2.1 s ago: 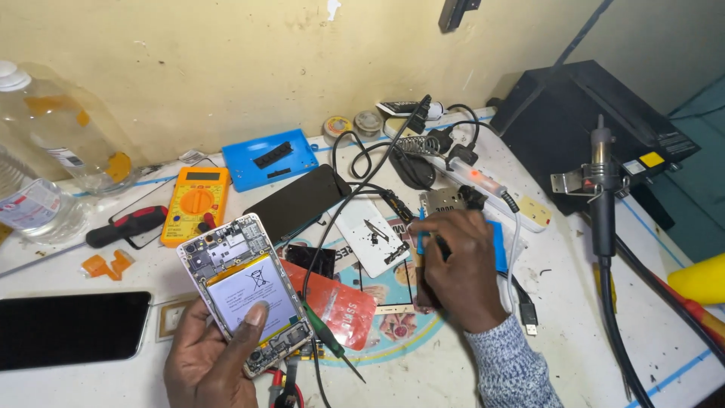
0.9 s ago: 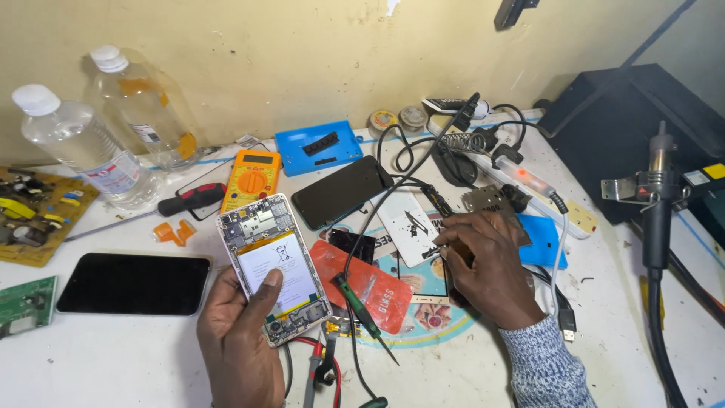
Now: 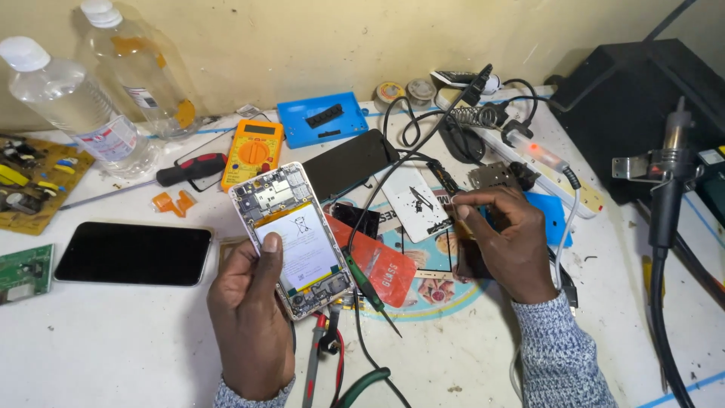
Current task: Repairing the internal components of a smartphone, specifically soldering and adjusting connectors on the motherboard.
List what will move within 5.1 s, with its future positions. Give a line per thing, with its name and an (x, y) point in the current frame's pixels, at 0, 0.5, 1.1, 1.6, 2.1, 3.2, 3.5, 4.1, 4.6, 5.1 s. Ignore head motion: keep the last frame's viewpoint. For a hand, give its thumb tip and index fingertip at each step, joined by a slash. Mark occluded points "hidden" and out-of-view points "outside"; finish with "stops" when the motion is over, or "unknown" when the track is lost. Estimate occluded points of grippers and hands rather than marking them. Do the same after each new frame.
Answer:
opened smartphone with exposed battery: (292, 240) (291, 243) (347, 272) (367, 292) (382, 313) (387, 318) stops
left hand: (272, 239)/(286, 233) (275, 243)/(280, 235) (348, 264)/(337, 243) (367, 275)/(354, 251) (380, 278)/(373, 260) (392, 288)/(385, 272) (392, 292)/(382, 272) (391, 292)/(382, 272) stops
right hand: (462, 206)/(458, 201) (474, 268)/(469, 245) (396, 246)/(397, 239) (428, 224)/(424, 222) (442, 229)/(430, 218) (402, 264)/(399, 255) (401, 267)/(400, 258) (399, 265)/(401, 257) (394, 265)/(394, 240) (395, 268)/(402, 257)

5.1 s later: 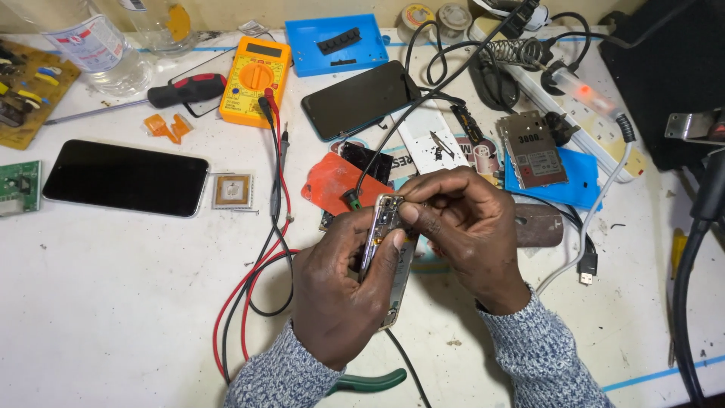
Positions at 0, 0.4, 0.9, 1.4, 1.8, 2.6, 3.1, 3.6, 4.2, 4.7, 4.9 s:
opened smartphone with exposed battery: (392, 263) (386, 262) (384, 266) (389, 270) (395, 270) (398, 280) (400, 284) (409, 237) (438, 176) (387, 134) (385, 133)
left hand: (394, 233)/(389, 215) (390, 234)/(382, 210) (388, 231)/(382, 208) (394, 237)/(379, 193) (401, 243)/(386, 197) (382, 222)/(392, 209) (379, 231)/(389, 225) (342, 207)/(360, 205) (395, 241)/(397, 214) (388, 226)/(378, 188) (380, 225)/(372, 199)
right hand: (406, 210)/(415, 199) (400, 207)/(401, 198) (403, 224)/(390, 197) (403, 211)/(406, 202) (406, 213)/(416, 206) (400, 221)/(399, 210) (396, 227)/(403, 212) (445, 182)/(448, 172) (484, 160)/(520, 111) (396, 229)/(406, 216) (398, 225)/(400, 211)

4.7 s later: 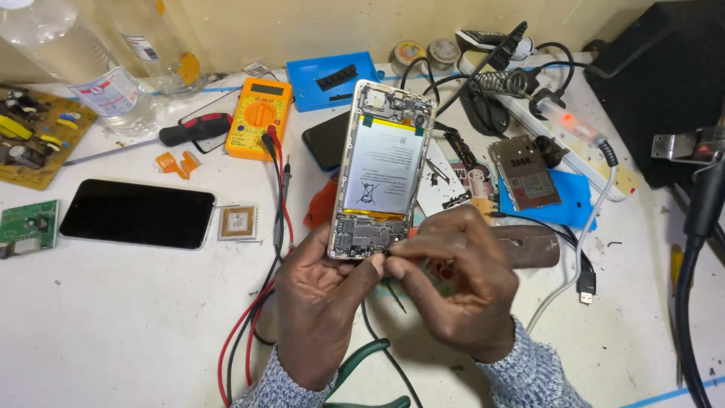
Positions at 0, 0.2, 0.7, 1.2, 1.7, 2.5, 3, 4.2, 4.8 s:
opened smartphone with exposed battery: (382, 170) (379, 169) (393, 171) (382, 168) (377, 168) (356, 183) (385, 198) (381, 197) (375, 193)
left hand: (385, 256)/(375, 220) (378, 256)/(370, 230) (379, 260)/(372, 228) (379, 263)/(372, 230) (371, 264)/(371, 235) (362, 247)/(358, 210) (375, 257)/(387, 224) (385, 270)/(393, 226) (397, 265)/(388, 216)
right hand: (393, 259)/(402, 246) (395, 256)/(396, 242) (397, 255)/(396, 247) (405, 263)/(393, 247) (406, 261)/(382, 250) (395, 255)/(408, 216) (421, 241)/(413, 194) (417, 251)/(410, 208) (424, 240)/(413, 206)

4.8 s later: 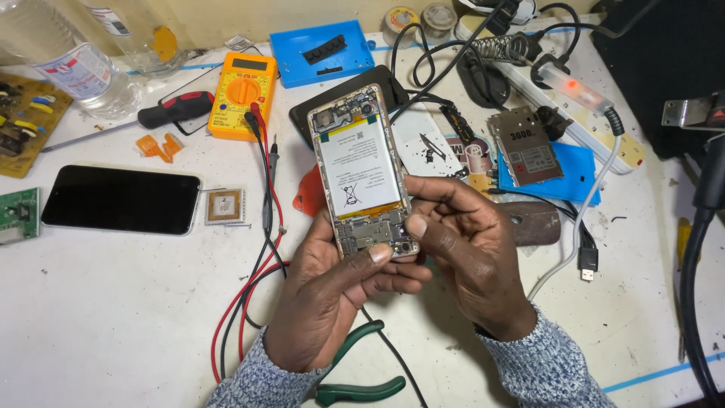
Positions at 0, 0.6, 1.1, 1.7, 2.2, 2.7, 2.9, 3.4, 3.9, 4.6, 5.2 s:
opened smartphone with exposed battery: (362, 172) (304, 161) (307, 170) (301, 169) (308, 176) (302, 180) (281, 199) (256, 196) (267, 212) (274, 209) (280, 209)
green precision screwdriver: hidden hidden hidden hidden hidden hidden (378, 281) (371, 252) (477, 200) (466, 218) (457, 203)
left hand: (385, 248)/(378, 196) (350, 224)/(341, 186) (365, 238)/(356, 217) (361, 233)/(346, 195) (364, 233)/(352, 195) (358, 233)/(343, 193) (354, 232)/(339, 199) (332, 221)/(290, 173) (350, 225)/(310, 184) (349, 227)/(311, 181) (348, 229)/(309, 178)
right hand: (415, 220)/(405, 185) (391, 236)/(395, 224) (389, 231)/(412, 229) (383, 239)/(397, 229) (388, 235)/(397, 225) (395, 235)/(401, 226) (389, 226)/(399, 215) (379, 266)/(384, 262) (440, 210)/(444, 193) (417, 220)/(427, 207) (421, 210)/(424, 200)

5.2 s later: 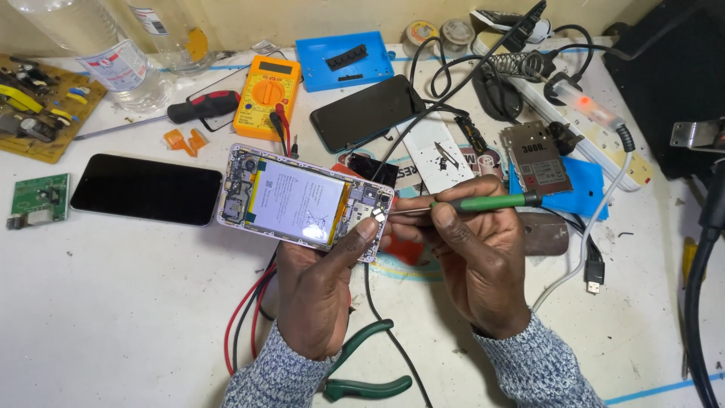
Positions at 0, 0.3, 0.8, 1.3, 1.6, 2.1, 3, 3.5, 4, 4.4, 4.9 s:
green precision screwdriver: (476, 204) (499, 195) (438, 225) (436, 224) (441, 217) (438, 229) (427, 278) (429, 275) (448, 261) (444, 248) (429, 259)
left hand: (369, 225)/(332, 176) (369, 224)/(340, 182) (374, 222)/(349, 184) (377, 226)/(368, 209) (378, 228)/(366, 199) (366, 221)/(353, 193) (364, 225)/(367, 213) (362, 228)/(366, 211) (364, 230)/(367, 218) (358, 223)/(359, 224) (356, 227)/(359, 223)
right hand: (440, 210)/(442, 201) (468, 215)/(454, 197) (401, 226)/(397, 215) (403, 229)/(400, 220) (404, 234)/(399, 229) (419, 226)/(407, 219) (405, 279)/(391, 227) (416, 286)/(391, 230) (425, 239)/(394, 233) (396, 235)/(390, 234) (402, 242)/(382, 238)

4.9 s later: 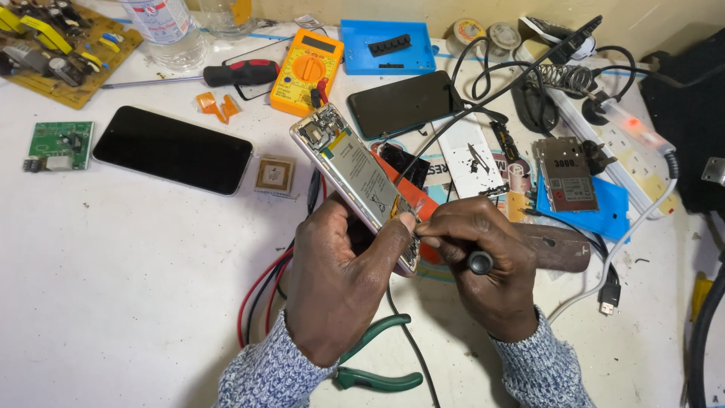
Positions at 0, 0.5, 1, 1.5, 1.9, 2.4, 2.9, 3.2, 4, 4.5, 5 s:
opened smartphone with exposed battery: (357, 187) (362, 186) (359, 186) (360, 183) (361, 183) (360, 179) (369, 169) (372, 173) (433, 295) (435, 290) (431, 283)
green precision screwdriver: (477, 258) (473, 265) (490, 265) (483, 273) (480, 274) (499, 269) (502, 225) (495, 223) (527, 218) (564, 211) (580, 223)
left hand: (405, 216)/(403, 212) (410, 220)/(403, 214) (409, 219)/(407, 210) (410, 221)/(406, 205) (413, 223)/(408, 208) (404, 214)/(398, 187) (421, 216)/(410, 182) (425, 217)/(416, 183) (448, 254)/(454, 230) (432, 238)/(436, 236) (435, 239)/(443, 227)
right hand: (445, 238)/(424, 231) (456, 258)/(423, 232) (451, 242)/(429, 232) (452, 238)/(430, 233) (474, 278)/(424, 234) (449, 236)/(441, 220) (452, 224)/(449, 228) (453, 224)/(448, 224) (460, 229)/(463, 225) (547, 196)/(488, 206) (524, 223)/(540, 215)

